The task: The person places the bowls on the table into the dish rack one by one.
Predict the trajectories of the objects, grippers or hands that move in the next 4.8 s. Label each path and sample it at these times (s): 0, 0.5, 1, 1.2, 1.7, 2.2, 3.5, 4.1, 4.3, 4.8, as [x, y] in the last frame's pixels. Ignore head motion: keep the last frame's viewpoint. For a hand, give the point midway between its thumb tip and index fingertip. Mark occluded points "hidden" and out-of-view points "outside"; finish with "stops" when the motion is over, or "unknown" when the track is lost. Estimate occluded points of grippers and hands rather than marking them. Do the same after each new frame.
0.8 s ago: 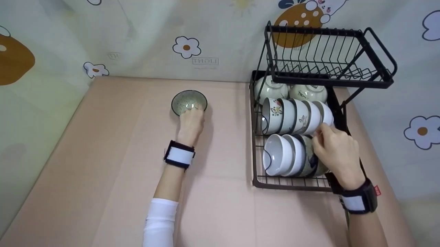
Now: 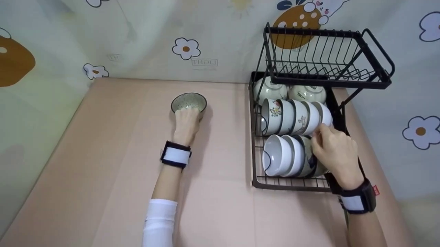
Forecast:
green speckled bowl with blue fish pattern: [188, 105] [205, 96] [237, 101] [251, 108] [275, 122] [286, 133] [303, 136] [340, 126] [351, 125] [357, 128]
left hand: [191, 120] [203, 115] [229, 123] [240, 130] [261, 142] [271, 151] [271, 154] [251, 155] stops
right hand: [316, 138] [310, 135] [302, 133] [298, 132] [298, 130] [302, 128] [319, 123] [360, 118] [372, 116] [375, 117]

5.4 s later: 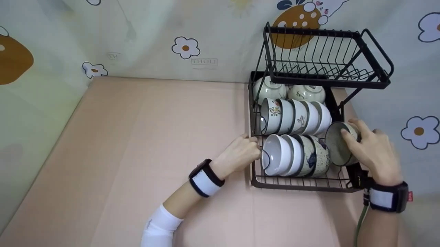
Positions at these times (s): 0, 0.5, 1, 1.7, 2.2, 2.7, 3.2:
green speckled bowl with blue fish pattern: [342, 143] [333, 152] [331, 155] stops
right hand: [344, 126] [326, 133] [322, 135] [322, 134] [333, 135] [324, 130] [265, 109]

